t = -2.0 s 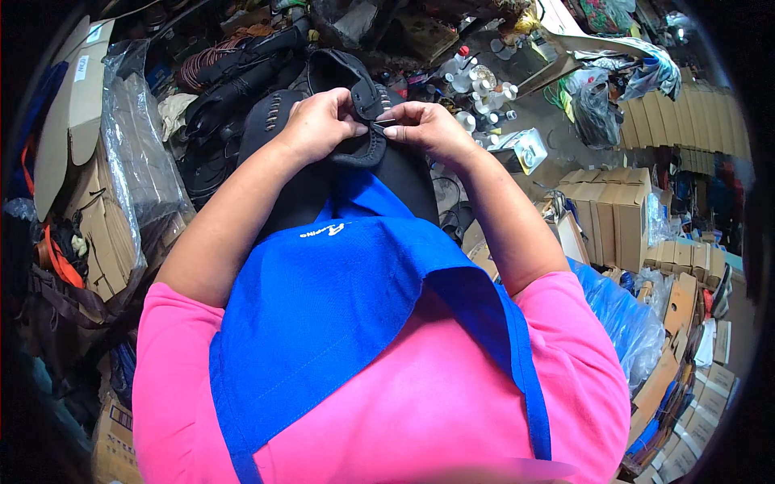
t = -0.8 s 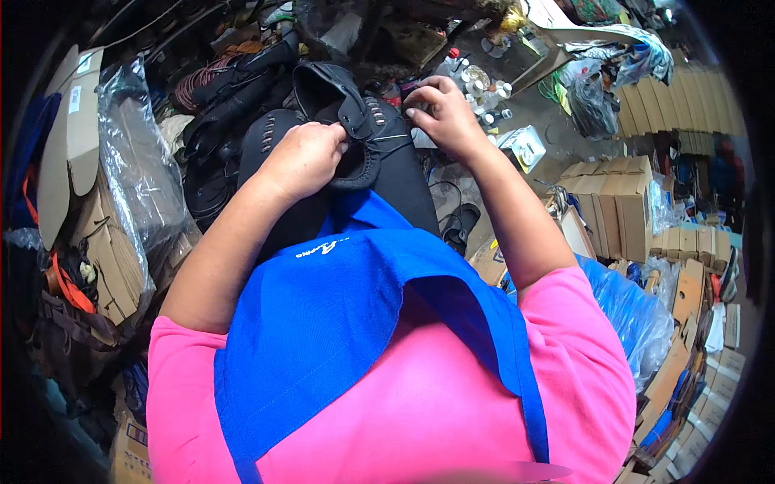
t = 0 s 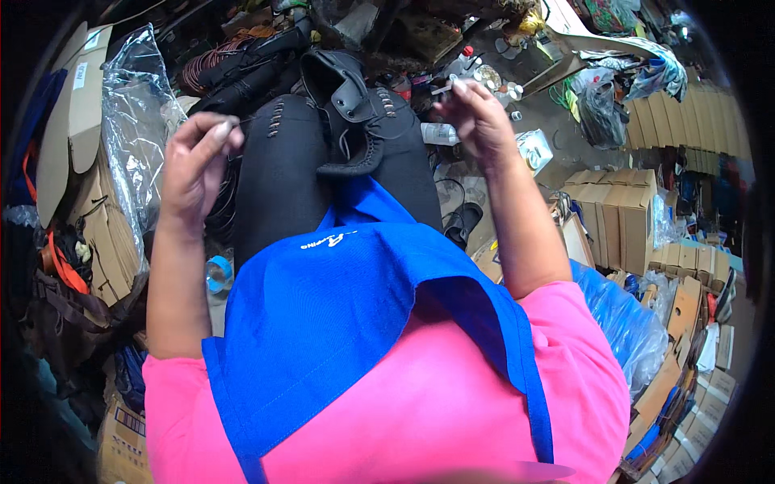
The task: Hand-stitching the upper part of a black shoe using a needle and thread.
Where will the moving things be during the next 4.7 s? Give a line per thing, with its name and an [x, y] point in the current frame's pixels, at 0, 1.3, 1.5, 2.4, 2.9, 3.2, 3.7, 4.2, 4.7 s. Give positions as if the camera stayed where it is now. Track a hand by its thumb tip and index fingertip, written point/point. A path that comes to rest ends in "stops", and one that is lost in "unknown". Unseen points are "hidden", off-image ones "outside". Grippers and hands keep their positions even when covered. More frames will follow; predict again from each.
black shoe upper: [349, 111] [362, 108] [364, 107] [364, 109] [352, 105] [352, 105] [352, 105] [362, 112] [367, 109]
sewing needle with thread: [441, 90] [386, 125] [386, 126] hidden hidden hidden hidden hidden hidden
left hand: [220, 129]/[232, 122] [365, 124]/[370, 109] [364, 125]/[376, 114] [361, 119]/[368, 104] [300, 194]/[309, 173] [247, 105]/[243, 129] [254, 38]/[241, 73] [374, 101]/[351, 86] [368, 127]/[371, 120]
right hand: [460, 84]/[451, 85] [400, 123]/[395, 118] [399, 133]/[390, 123] [396, 132]/[390, 127] [421, 124]/[406, 131] [457, 100]/[441, 105] [416, 154]/[437, 165] [429, 154]/[430, 167] [381, 136]/[395, 135]

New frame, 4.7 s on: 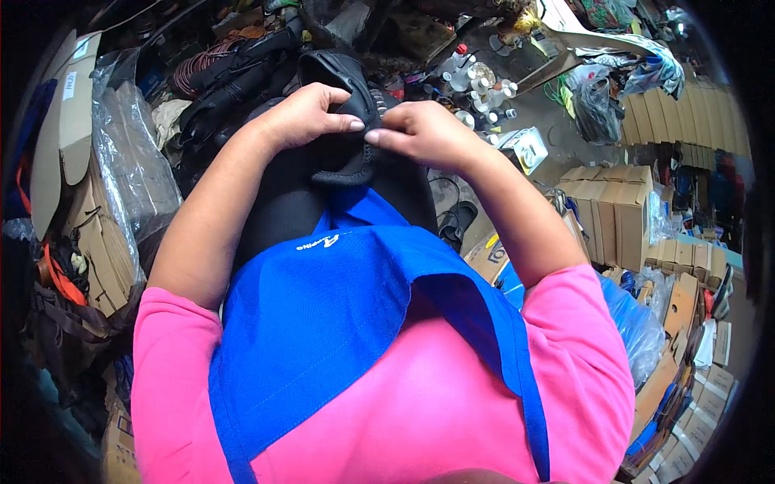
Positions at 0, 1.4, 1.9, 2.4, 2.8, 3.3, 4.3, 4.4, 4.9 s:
right hand: [374, 140]/[389, 137] [411, 126]/[392, 119] [411, 126]/[400, 114] [412, 122]/[405, 115] [412, 130]/[406, 122] [416, 128]/[403, 117] [405, 130]/[402, 123] stops

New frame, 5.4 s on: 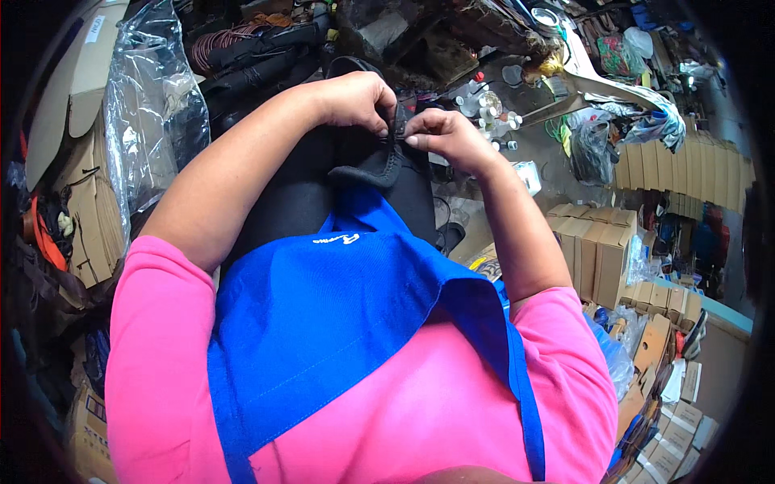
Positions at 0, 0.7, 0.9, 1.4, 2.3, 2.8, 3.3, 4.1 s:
sewing needle with thread: [386, 136] [338, 137] [358, 133] [376, 134] [376, 135] [377, 141] hidden hidden
left hand: [379, 138]/[388, 131] [308, 139]/[317, 131] [336, 142]/[343, 135] [352, 135]/[366, 130] [348, 136]/[363, 130] [355, 153]/[366, 141] [361, 132]/[372, 124] [372, 145]/[377, 130]

